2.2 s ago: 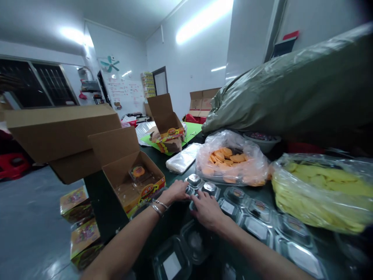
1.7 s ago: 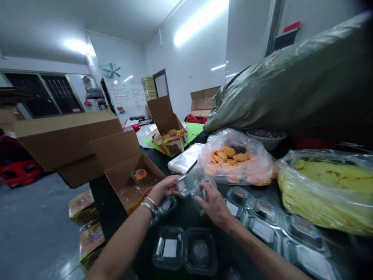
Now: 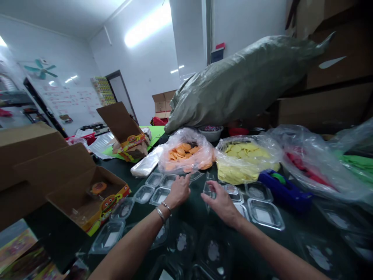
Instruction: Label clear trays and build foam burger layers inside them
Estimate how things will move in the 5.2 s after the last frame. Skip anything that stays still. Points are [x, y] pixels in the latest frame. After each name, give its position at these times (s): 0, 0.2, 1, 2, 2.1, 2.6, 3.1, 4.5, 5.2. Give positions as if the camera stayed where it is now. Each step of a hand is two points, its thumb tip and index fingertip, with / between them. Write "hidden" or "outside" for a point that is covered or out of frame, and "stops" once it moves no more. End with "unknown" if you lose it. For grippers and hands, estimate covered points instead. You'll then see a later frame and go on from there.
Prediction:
clear clamshell tray: [189, 180] [185, 187] [191, 200] stops
clear clamshell tray: [235, 201] [235, 201] [231, 201] [233, 202] [230, 200] [228, 194] [226, 197] [235, 208] [231, 195]
clear clamshell tray: hidden hidden hidden hidden hidden hidden [261, 204] outside outside
left hand: [186, 188]/[189, 179] [177, 182]/[182, 175] [246, 229]/[250, 206] [239, 214]/[233, 196] [231, 212]/[228, 197] [237, 214]/[227, 191] [250, 216]/[241, 191] [261, 230]/[262, 204] outside
right hand: [203, 195]/[206, 184] [211, 191]/[211, 186] [267, 232]/[258, 215] [253, 214]/[249, 219] [256, 210]/[251, 214] [269, 200]/[267, 201] [283, 209]/[278, 211] outside unknown

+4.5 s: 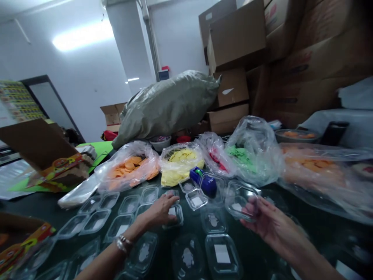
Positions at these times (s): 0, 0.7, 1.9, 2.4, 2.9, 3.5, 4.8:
clear clamshell tray: [173, 210] [169, 199] [169, 199] hidden hidden hidden hidden
clear clamshell tray: [240, 199] [268, 209] outside [358, 252] outside stops
clear clamshell tray: [243, 201] [329, 242] hidden outside outside stops
left hand: [176, 221]/[181, 200] [256, 201]/[244, 193] [370, 258]/outside [349, 249]/[340, 242] outside outside outside
right hand: [255, 201]/[251, 200] [355, 257]/[327, 246] unknown

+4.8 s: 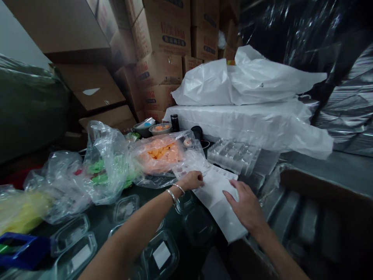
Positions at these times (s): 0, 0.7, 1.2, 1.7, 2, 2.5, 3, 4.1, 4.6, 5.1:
long white label sheet: [220, 196] [228, 190] [230, 189] [249, 192] [251, 195] [221, 184] [223, 187] stops
small white label: hidden hidden hidden hidden hidden [215, 204] [213, 203] [204, 217] [191, 212] [196, 216]
left hand: [201, 184]/[201, 182] [208, 194]/[213, 197] [212, 201]/[218, 203] [216, 202]/[219, 207] [211, 194]/[215, 198] [190, 173]/[193, 175] [206, 208]/[206, 209] [182, 209]/[191, 208] [183, 208]/[187, 212] [188, 212]/[194, 217]
right hand: [223, 192]/[225, 184] [228, 222]/[227, 218] [225, 202]/[224, 206] [223, 202]/[219, 200] [225, 203]/[225, 212] [216, 197]/[211, 204] [215, 200]/[213, 212] [203, 231]/[200, 222] [205, 231]/[207, 208] [204, 234]/[205, 209]

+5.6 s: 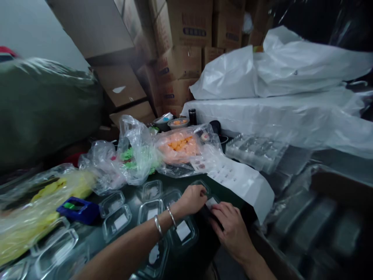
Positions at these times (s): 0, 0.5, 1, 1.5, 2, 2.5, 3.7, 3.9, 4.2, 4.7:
clear clamshell tray: [210, 206] [204, 198] stops
burger sticker sheet: [205, 163] [205, 163] [206, 159] [208, 160] [210, 159] [210, 158] [211, 155] stops
left hand: [203, 198]/[208, 198] [202, 167]/[205, 168] [196, 161]/[196, 157] [202, 167]/[200, 168] [204, 169]/[202, 164] [203, 163]/[202, 166] [202, 166]/[203, 169] stops
right hand: [213, 217]/[209, 213] [211, 209]/[210, 203] [210, 171]/[207, 174] [207, 173]/[207, 172] [210, 168]/[208, 166] [207, 165]/[205, 165] [203, 163]/[203, 167] stops

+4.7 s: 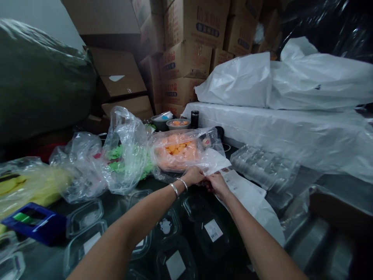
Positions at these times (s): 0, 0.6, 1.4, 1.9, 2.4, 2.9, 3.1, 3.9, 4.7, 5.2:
clear clamshell tray: hidden [137, 228] [137, 228] [137, 228] [137, 228] [137, 228] [137, 228] [137, 228] [137, 235] [133, 238]
clear clamshell tray: [206, 220] [206, 220] [206, 220] [206, 220] [206, 220] [206, 220] [206, 220] [206, 220] [206, 220] [200, 214]
small burger sticker: [205, 178] [190, 173] [193, 202] [193, 197] [197, 198] [196, 202] [196, 202] hidden [194, 209] [192, 203]
left hand: [203, 179]/[204, 183] [188, 176]/[189, 177] [189, 198]/[191, 200] [190, 192]/[189, 196] [195, 193]/[193, 197] [192, 196]/[193, 200] [193, 198]/[193, 194] unknown
right hand: [203, 176]/[205, 180] [202, 173]/[205, 180] [198, 206]/[194, 208] [206, 201]/[202, 197] [208, 203]/[201, 199] [208, 204]/[202, 200] [208, 204]/[201, 200] [167, 246]/[164, 246] [164, 221]/[159, 221] [206, 235]/[204, 216]

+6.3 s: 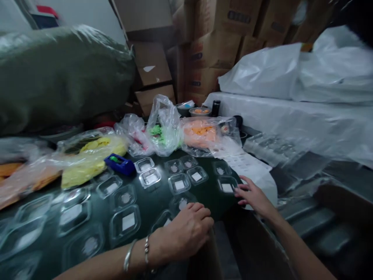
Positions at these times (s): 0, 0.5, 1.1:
left hand: [209, 237]/[211, 231] [161, 258]/[161, 258] [170, 232]/[167, 230]
right hand: [237, 185]/[239, 176] [210, 188]/[209, 184] [184, 198]/[183, 201]

